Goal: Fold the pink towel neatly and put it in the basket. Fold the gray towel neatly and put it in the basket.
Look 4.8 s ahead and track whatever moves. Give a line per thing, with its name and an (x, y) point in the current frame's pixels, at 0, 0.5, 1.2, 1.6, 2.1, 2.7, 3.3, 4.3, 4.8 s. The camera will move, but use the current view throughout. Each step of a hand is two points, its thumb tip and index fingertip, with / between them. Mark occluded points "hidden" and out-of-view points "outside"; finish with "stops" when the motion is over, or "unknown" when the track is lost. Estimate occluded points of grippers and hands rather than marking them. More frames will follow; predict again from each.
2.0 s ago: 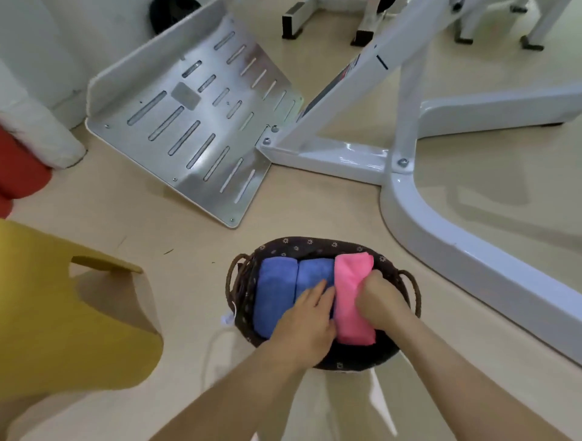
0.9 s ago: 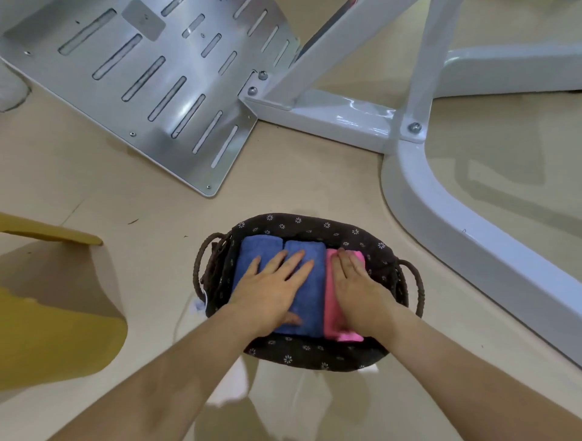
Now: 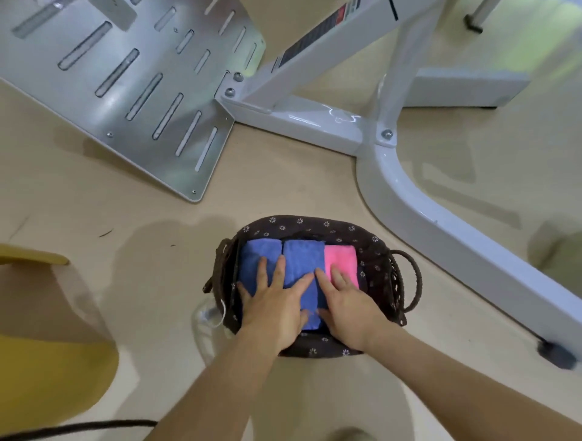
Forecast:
right hand: (316, 306)/(320, 263) outside/(477, 309) unknown

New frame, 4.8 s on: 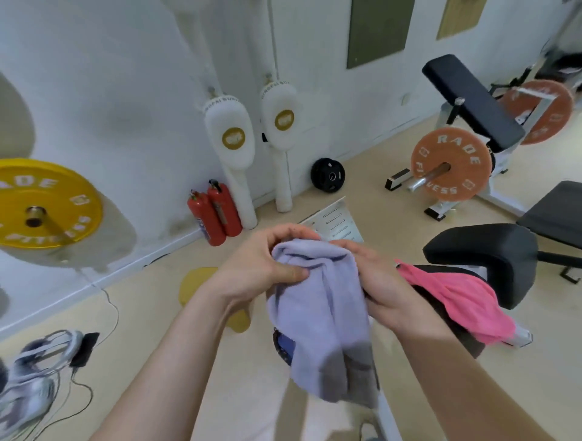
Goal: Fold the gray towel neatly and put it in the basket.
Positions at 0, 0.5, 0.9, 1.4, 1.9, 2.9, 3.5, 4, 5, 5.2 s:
gray towel: (325, 318) (164, 303) (112, 326) (143, 221) (142, 248) (211, 273) (219, 291) (221, 286) (209, 288) (211, 281)
left hand: (310, 273)/(319, 244) (121, 262)/(126, 261) (45, 240)/(40, 234) (90, 192)/(63, 194) (65, 222)/(75, 224) (152, 287)/(155, 288) (157, 315)/(161, 316) (214, 290)/(216, 286) (195, 299)/(192, 297) (195, 310)/(199, 298)
right hand: (323, 254)/(316, 252) (124, 284)/(130, 275) (63, 237)/(74, 227) (115, 186)/(119, 184) (144, 192)/(156, 195) (235, 287)/(237, 289) (252, 321)/(249, 321) (238, 314)/(235, 319) (201, 285)/(198, 283) (200, 290)/(196, 293)

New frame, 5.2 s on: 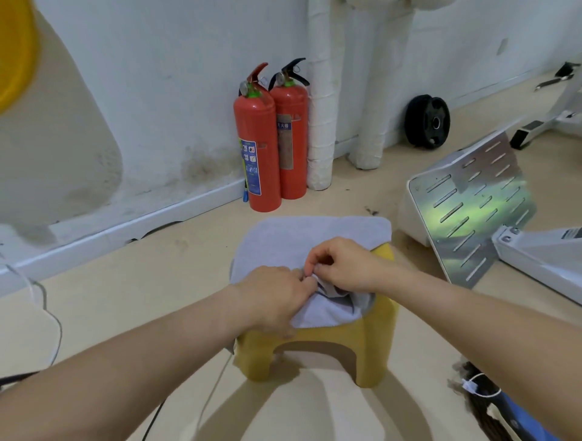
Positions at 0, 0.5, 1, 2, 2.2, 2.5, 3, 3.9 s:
gray towel: (300, 259) (306, 252) (319, 258) (326, 255) stops
left hand: (298, 328)/(303, 291) (297, 269)/(304, 271) (250, 239)/(272, 239) (322, 214)/(320, 195) (325, 198)/(329, 197) (332, 205)/(325, 187) (322, 193)/(325, 183) (320, 187)/(322, 184)
right hand: (317, 266)/(304, 275) (309, 277)/(325, 281) (388, 260)/(405, 258) (326, 197)/(326, 195) (323, 190)/(324, 189) (323, 185)/(324, 182) (319, 199)/(313, 182) (320, 196)/(319, 187)

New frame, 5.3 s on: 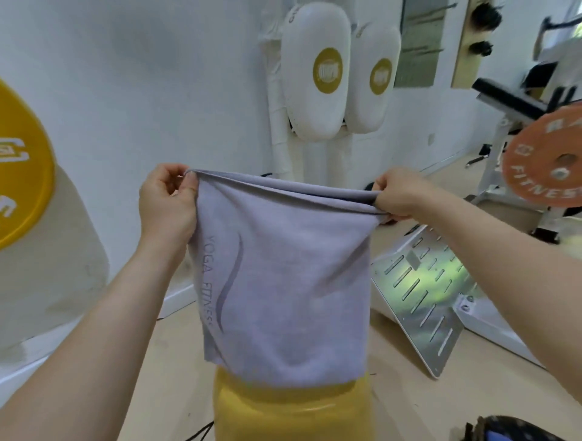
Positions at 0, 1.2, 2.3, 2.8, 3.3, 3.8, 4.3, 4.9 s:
gray towel: (286, 282) (295, 340) (292, 360) (285, 384) (287, 388) (290, 384) (288, 379) (289, 375)
left hand: (190, 171)/(192, 172) (213, 362)/(227, 356) (207, 405)/(216, 401) outside (196, 360)/(205, 361) (231, 324)/(228, 311) (224, 308)/(225, 304) (229, 294)/(229, 297)
right hand: (389, 203)/(375, 204) (378, 358)/(376, 346) (382, 391)/(383, 388) outside (347, 342)/(355, 354) (328, 312)/(333, 309) (334, 302)/(334, 295) (334, 297)/(341, 291)

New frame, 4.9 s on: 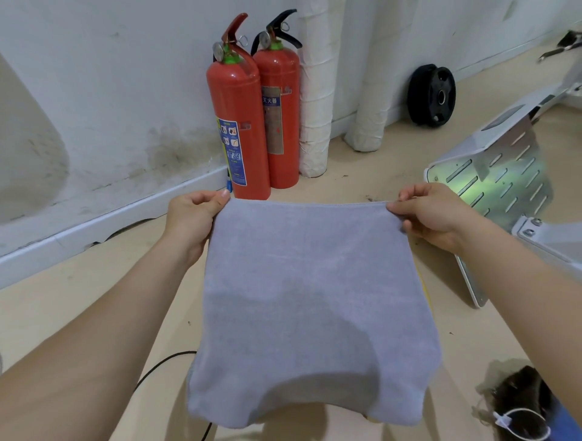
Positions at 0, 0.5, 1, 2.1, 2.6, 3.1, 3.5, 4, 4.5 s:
gray towel: (314, 305) (322, 309) (321, 312) (320, 319) (335, 298) (331, 344) (329, 284) (326, 278) (324, 285)
left hand: (229, 192)/(230, 197) (234, 234)/(246, 230) (205, 303)/(241, 288) (236, 430)/(247, 416) (197, 260)/(218, 261) (186, 394)/(196, 367) (242, 223)/(241, 223) (249, 236)/(241, 232) (251, 250)/(251, 248)
right hand: (386, 208)/(401, 199) (358, 221)/(371, 209) (318, 212)/(317, 174) (465, 363)/(440, 370) (483, 322)/(444, 323) (490, 388)/(464, 369) (454, 266)/(435, 265) (433, 255)/(439, 264) (437, 254)/(446, 262)

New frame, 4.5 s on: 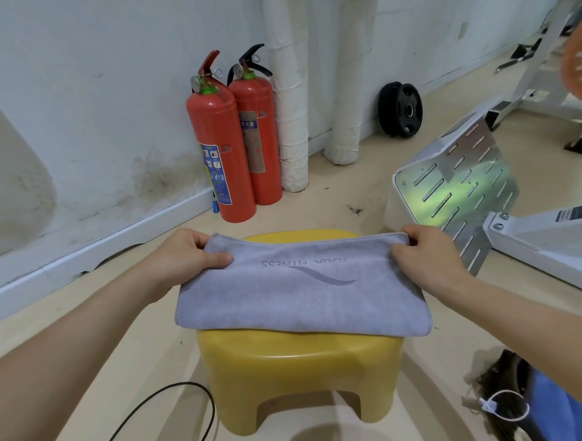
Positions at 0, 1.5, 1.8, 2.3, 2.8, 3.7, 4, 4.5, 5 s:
gray towel: (305, 286) (299, 280) (299, 273) (294, 279) (291, 282) (306, 282) (272, 174) (297, 282) (278, 279)
left hand: (234, 260)/(234, 258) (213, 238)/(210, 248) (207, 245)/(205, 265) (188, 252)/(177, 251) (256, 265)/(244, 233) (204, 312)/(210, 299) (154, 207)/(158, 193) (199, 247)/(218, 242) (353, 353)/(326, 353)
right hand: (404, 248)/(410, 254) (363, 236)/(370, 241) (374, 220)/(375, 228) (377, 223)/(387, 229) (319, 255)/(327, 222) (367, 222)/(367, 221) (391, 188)/(392, 176) (381, 334)/(375, 338) (337, 350)/(343, 333)

